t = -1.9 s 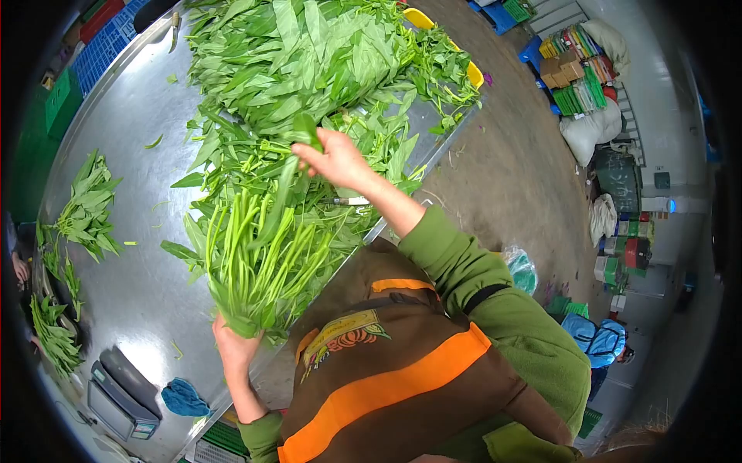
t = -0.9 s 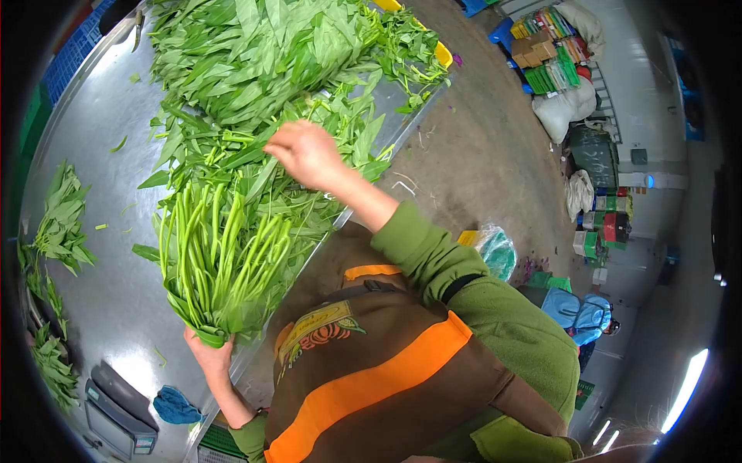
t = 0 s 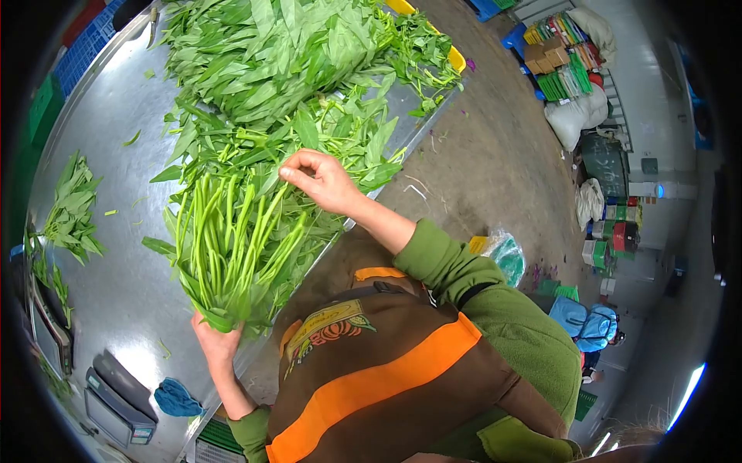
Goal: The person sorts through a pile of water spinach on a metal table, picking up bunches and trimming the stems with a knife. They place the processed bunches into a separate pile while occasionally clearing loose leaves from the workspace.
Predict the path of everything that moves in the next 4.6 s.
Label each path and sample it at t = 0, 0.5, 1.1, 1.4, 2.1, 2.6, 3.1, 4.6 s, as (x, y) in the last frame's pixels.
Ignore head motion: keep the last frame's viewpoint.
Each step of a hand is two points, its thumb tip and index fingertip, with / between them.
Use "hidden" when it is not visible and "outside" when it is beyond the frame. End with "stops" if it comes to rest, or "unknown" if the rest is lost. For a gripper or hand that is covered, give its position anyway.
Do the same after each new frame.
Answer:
bunch of water spinach: (232, 257) (265, 270) (266, 282) (271, 288) (267, 275) (246, 257) (252, 258) (265, 271)
left hand: (239, 310)/(222, 297) (248, 321)/(238, 306) (246, 310)/(236, 301) (257, 314)/(246, 290) (245, 319)/(237, 308) (227, 303)/(210, 281) (231, 301)/(216, 280) (239, 307)/(226, 289)
right hand: (282, 176)/(285, 179) (298, 142)/(306, 102) (249, 264)/(239, 246) (261, 273)/(250, 262) (331, 122)/(326, 117) (267, 258)/(280, 244) (263, 233)/(261, 209) (281, 261)/(276, 242)

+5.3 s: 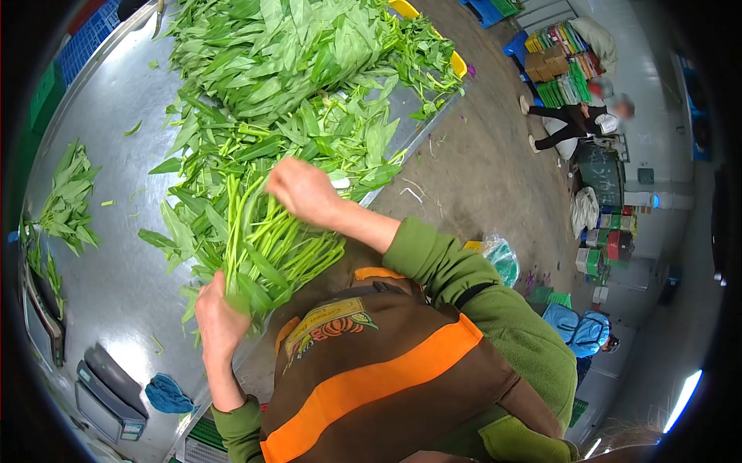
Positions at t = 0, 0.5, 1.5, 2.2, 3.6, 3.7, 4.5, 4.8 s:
bunch of water spinach: (267, 255) (284, 281) (231, 213) (223, 235) (196, 236) (197, 239) (153, 298) (158, 292)
left hand: (243, 297)/(229, 278) (255, 321)/(244, 300) (216, 290)/(225, 261) (240, 289)/(237, 276) (255, 304)/(238, 284) (263, 317)/(237, 287) (190, 336)/(185, 317) (204, 343)/(195, 321)
right hand: (272, 185)/(281, 176) (262, 266)/(237, 236) (243, 291)/(232, 271) (248, 287)/(246, 279) (225, 312)/(224, 300) (229, 314)/(223, 302) (229, 331)/(213, 307) (187, 321)/(178, 308)

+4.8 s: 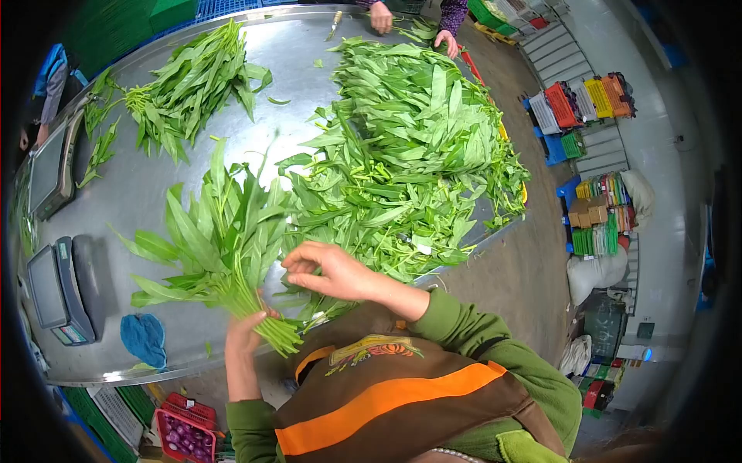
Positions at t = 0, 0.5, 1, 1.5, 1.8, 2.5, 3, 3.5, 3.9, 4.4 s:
bunch of water spinach: (223, 245) (217, 245) (182, 211) (153, 206) (158, 197) stops
bunch of water spinach: hidden hidden hidden hidden hidden hidden (479, 152) (509, 155) (503, 158) (510, 172)
left hand: (264, 313)/(258, 291) (254, 308)/(250, 287) (136, 223)/(135, 207) (100, 197)/(103, 182) (97, 190)/(95, 154) (417, 197)/(419, 185) (502, 171)/(502, 165) (518, 143)/(520, 131) (506, 150)/(508, 130) (512, 171)/(509, 160)
right hand: (294, 281)/(289, 266) (309, 295)/(307, 284) (300, 280)/(299, 270) (289, 262)/(290, 252) (303, 258)/(302, 249) (477, 180)/(478, 175) (488, 143)/(481, 154) (502, 158)/(495, 157) (503, 158)/(500, 157) (513, 168)/(506, 163)

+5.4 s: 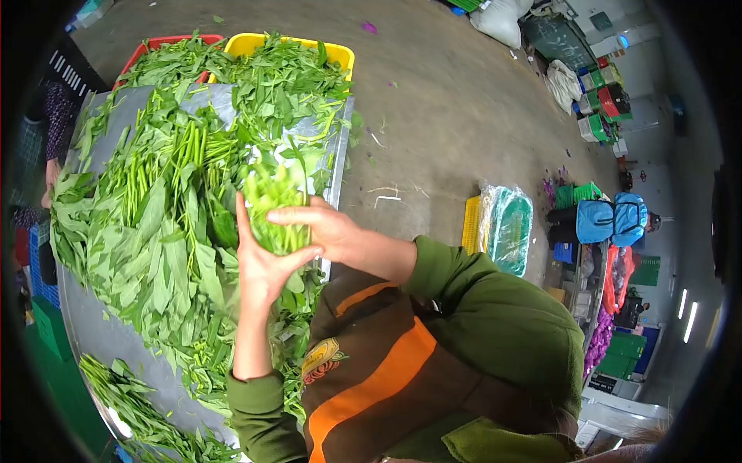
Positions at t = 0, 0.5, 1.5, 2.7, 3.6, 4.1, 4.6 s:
bunch of water spinach: (276, 220) (226, 449) (258, 429) (278, 452) (253, 447) (255, 428) (252, 414)
curved knife with white handle: (285, 338) (285, 338) (274, 389) (262, 430) (265, 374) (274, 397) (274, 397)
left hand: (318, 249)/(245, 197) outside/(194, 462) (263, 426)/(254, 420) (279, 455)/(270, 438) (258, 441)/(239, 446) (222, 462)/(208, 436) (265, 419)/(256, 404)
right hand: (272, 218)/(258, 201) (230, 357)/(215, 332) (287, 397)/(284, 382) (273, 424)/(264, 415) (283, 378)/(262, 357) (269, 435)/(252, 421) (242, 414)/(242, 396)

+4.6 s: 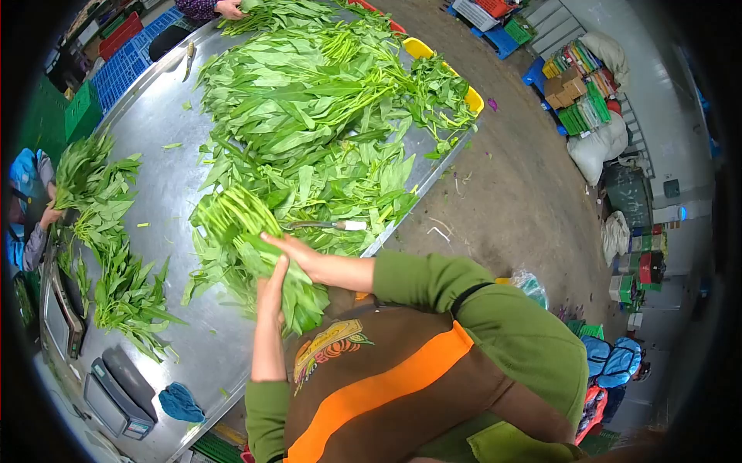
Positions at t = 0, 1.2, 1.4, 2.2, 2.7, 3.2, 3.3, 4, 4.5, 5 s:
bunch of water spinach: (264, 255) (274, 291) (276, 290) (293, 285) (286, 288) (289, 279) (291, 278) (293, 281) (278, 271) (239, 245)
left hand: (283, 259)/(275, 253) (285, 329)/(276, 307) (294, 332)/(284, 307) (311, 337)/(294, 310) (311, 332)/(291, 307) (311, 329)/(292, 304) (311, 330)/(296, 308) (307, 334)/(297, 316) (275, 332)/(267, 307) (205, 272)/(215, 236)
right hand: (263, 238)/(264, 239) (297, 287)/(298, 256) (302, 288)/(298, 270) (335, 186)/(341, 185) (324, 295)/(319, 274) (321, 258)/(327, 261) (319, 260)/(324, 258) (328, 215)/(331, 203) (317, 175)/(322, 174) (312, 226)/(294, 219)

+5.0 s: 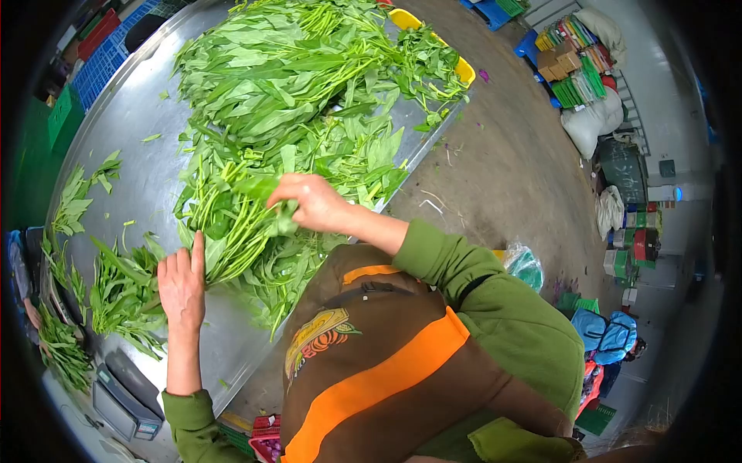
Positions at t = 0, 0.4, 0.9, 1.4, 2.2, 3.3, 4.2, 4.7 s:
bunch of water spinach: (220, 237) (226, 238) (229, 246) (221, 244) (232, 259) (222, 246) (220, 225) (228, 236)
left hand: (189, 269)/(195, 231) (203, 253)/(216, 221) (192, 251)/(198, 218) (176, 260)/(177, 236) (184, 274)/(186, 250) (178, 264)/(182, 235) (183, 273)/(182, 239) (191, 279)/(193, 248)
right hand: (295, 211)/(275, 205) (247, 244)/(263, 213) (266, 212)/(252, 204) (382, 133)/(368, 122) (305, 159)/(292, 146) (246, 258)/(245, 220) (258, 201)/(256, 176) (295, 163)/(295, 151)

